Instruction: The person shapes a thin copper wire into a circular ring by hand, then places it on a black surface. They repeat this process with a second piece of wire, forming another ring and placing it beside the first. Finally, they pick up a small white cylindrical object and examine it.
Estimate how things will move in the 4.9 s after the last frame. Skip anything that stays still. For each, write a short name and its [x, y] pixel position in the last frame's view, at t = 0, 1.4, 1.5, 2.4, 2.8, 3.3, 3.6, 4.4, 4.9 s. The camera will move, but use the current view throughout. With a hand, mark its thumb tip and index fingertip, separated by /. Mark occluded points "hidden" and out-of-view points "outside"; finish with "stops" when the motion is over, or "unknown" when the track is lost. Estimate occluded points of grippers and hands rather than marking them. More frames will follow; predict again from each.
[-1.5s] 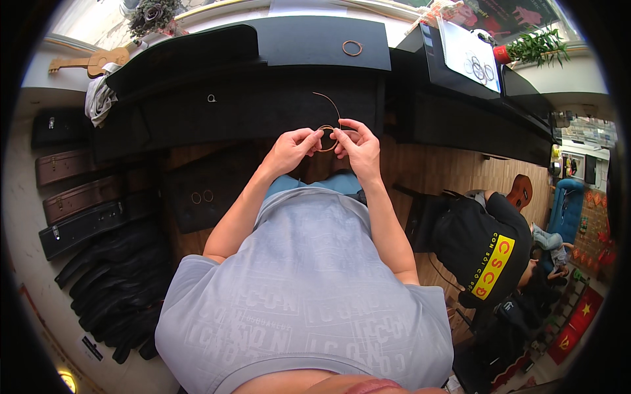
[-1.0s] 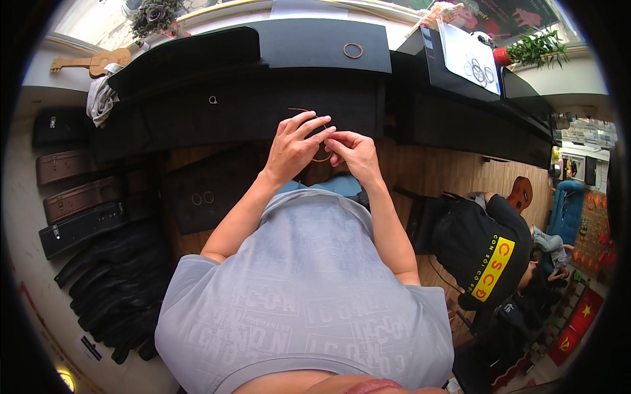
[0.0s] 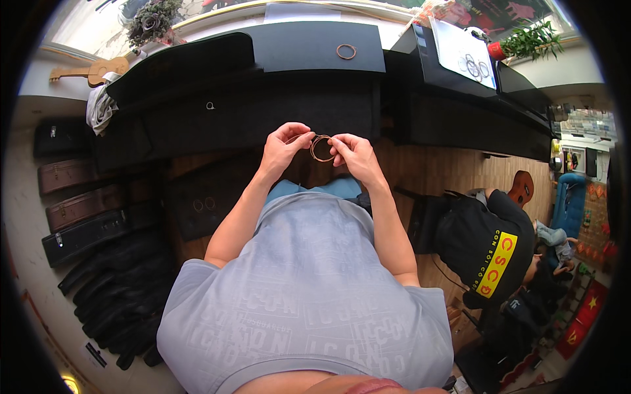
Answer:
copper wire ring: [322, 149] [327, 145] [328, 143] [339, 130] [344, 122] [356, 116] [350, 120] [285, 168] [264, 189]
left hand: [309, 134]/[311, 130] [316, 147]/[320, 137] [317, 148]/[323, 142] [331, 138]/[332, 134] [341, 126]/[342, 126] [345, 123]/[355, 125] [340, 129]/[348, 129] [288, 179]/[288, 167] [261, 202]/[255, 187]
right hand: [335, 140]/[329, 144] [337, 138]/[332, 139] [339, 136]/[332, 137] [353, 126]/[345, 126] [358, 121]/[350, 122] [368, 113]/[360, 115] [361, 116]/[353, 118] [296, 159]/[289, 158] [276, 182]/[270, 179]

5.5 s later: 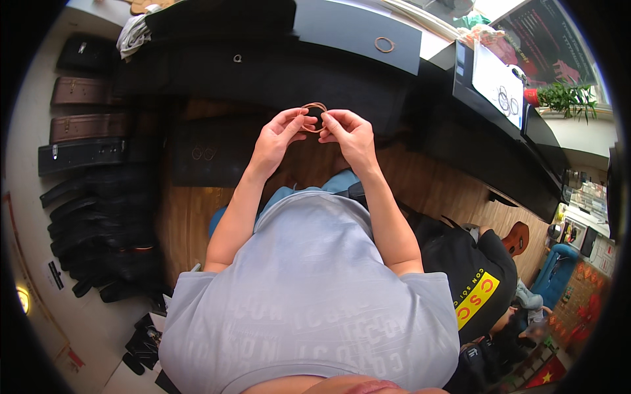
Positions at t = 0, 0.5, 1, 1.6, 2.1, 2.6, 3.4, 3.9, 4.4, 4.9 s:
copper wire ring: [314, 117] [359, 43] [354, 27] stops
small coiled white cord: [238, 58] [238, 58] [238, 58] [238, 58] [238, 58] [238, 58] [238, 58] [222, 66] [227, 71] [243, 122]
left hand: [299, 117]/[306, 110] [317, 156]/[311, 150] [275, 237]/[283, 244] [255, 207]/[251, 208] [257, 243]/[267, 243] [272, 229]/[280, 231] [236, 212]/[244, 215] [232, 205]/[240, 208] [236, 201]/[243, 204] [248, 210]/[253, 212]
right hand: [328, 116]/[323, 114] [364, 45]/[360, 46] [354, 78]/[358, 98] [286, 125]/[291, 124] [185, 72]/[174, 69] [169, 72]/[163, 70] [233, 67]/[229, 54] [217, 69]/[221, 69] [225, 73]/[227, 65] [239, 123]/[241, 120]

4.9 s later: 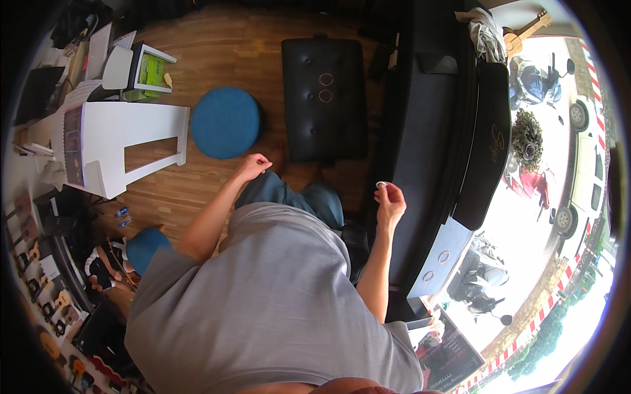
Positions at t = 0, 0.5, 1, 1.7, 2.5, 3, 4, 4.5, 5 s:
small coiled white cord: [381, 185] [354, 213] [388, 256] [390, 262] [394, 268] [394, 266] [392, 270] [387, 266] [349, 241]
left hand: [271, 161]/[267, 163] [349, 207]/[351, 199] [389, 256]/[393, 249] [388, 266]/[392, 261] [393, 268]/[401, 258] [395, 266]/[397, 261] [391, 270]/[389, 267] [383, 261]/[386, 255] [347, 241]/[349, 235]
right hand: [382, 184]/[383, 183] [355, 214]/[361, 209] [390, 264]/[392, 253] [390, 261]/[390, 262] [394, 274]/[391, 269] [392, 272]/[392, 265] [396, 275]/[392, 268] [389, 269]/[385, 266] [347, 245]/[344, 244]

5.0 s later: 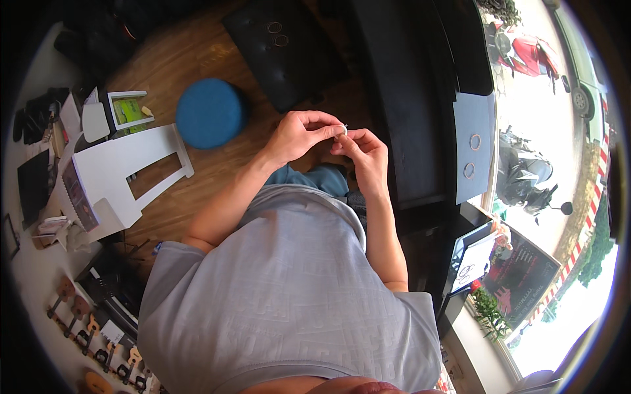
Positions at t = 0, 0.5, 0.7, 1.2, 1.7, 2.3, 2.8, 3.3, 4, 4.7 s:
small coiled white cord: [344, 131] [286, 132] [288, 127] [272, 115] [305, 119] [367, 120] [366, 115] [305, 112] [265, 121] [240, 99]
left hand: [339, 129]/[341, 125] [280, 122]/[294, 119] [279, 123]/[290, 119] [263, 112]/[273, 106] [301, 121]/[310, 112] [366, 120]/[374, 113] [363, 110]/[366, 103] [300, 108]/[311, 105] [252, 118]/[264, 114] [228, 95]/[239, 96]
right hand: [343, 136]/[342, 138] [291, 133]/[289, 135] [293, 128]/[291, 126] [285, 124]/[285, 120] [314, 124]/[313, 114] [373, 122]/[368, 120] [383, 117]/[380, 108] [308, 115]/[319, 107] [263, 123]/[271, 117] [268, 94]/[262, 99]

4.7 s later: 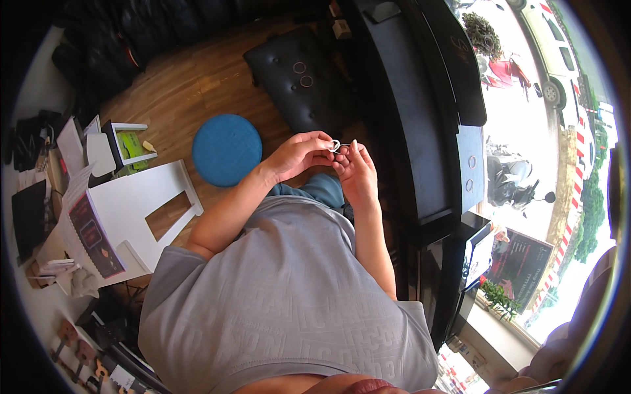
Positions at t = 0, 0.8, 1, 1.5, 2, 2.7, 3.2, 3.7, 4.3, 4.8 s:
small coiled white cord: [334, 146] [399, 151] [413, 159] [424, 166] [423, 167] [428, 166] [429, 163] [431, 165] [432, 166] [425, 168]
left hand: [327, 142]/[335, 144] [397, 143]/[398, 142] [411, 153]/[413, 151] [423, 169]/[424, 160] [421, 161]/[419, 159] [424, 154]/[424, 151] [423, 151]/[426, 149] [430, 157]/[430, 153] [425, 166]/[431, 161] [421, 166]/[421, 164]
right hand: [358, 143]/[352, 147] [407, 161]/[411, 164] [419, 165]/[422, 169] [425, 169]/[426, 171] [427, 168]/[423, 164] [430, 165]/[425, 160] [436, 164]/[427, 164] [435, 165]/[427, 164] [434, 169]/[431, 165] [430, 169]/[425, 166]

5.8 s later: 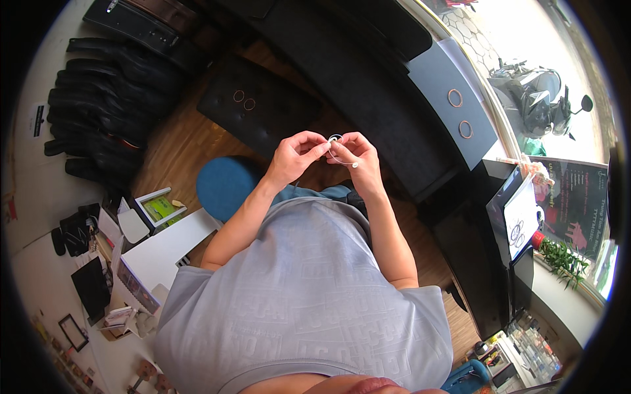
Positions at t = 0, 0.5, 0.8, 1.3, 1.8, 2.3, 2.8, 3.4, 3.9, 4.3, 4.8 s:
small coiled white cord: [333, 143] [324, 138] [325, 142] [321, 135] [321, 138] [326, 149] [325, 146] [330, 144] [327, 144] [326, 147] [319, 148]
left hand: [322, 145]/[325, 140] [317, 139]/[319, 132] [317, 139]/[322, 133] [313, 133]/[319, 127] [315, 135]/[320, 129] [320, 146]/[324, 138] [323, 141]/[325, 131] [314, 140]/[314, 133] [309, 130]/[315, 127] [314, 138]/[317, 130] [310, 141]/[316, 135]
right hand: [336, 143]/[337, 142] [363, 134]/[357, 128] [344, 139]/[340, 131] [357, 132]/[346, 129] [337, 145]/[328, 145] [326, 148]/[324, 139] [326, 148]/[326, 144] [336, 140]/[331, 137] [331, 140]/[329, 139] [330, 142]/[326, 141] [326, 141]/[322, 141]

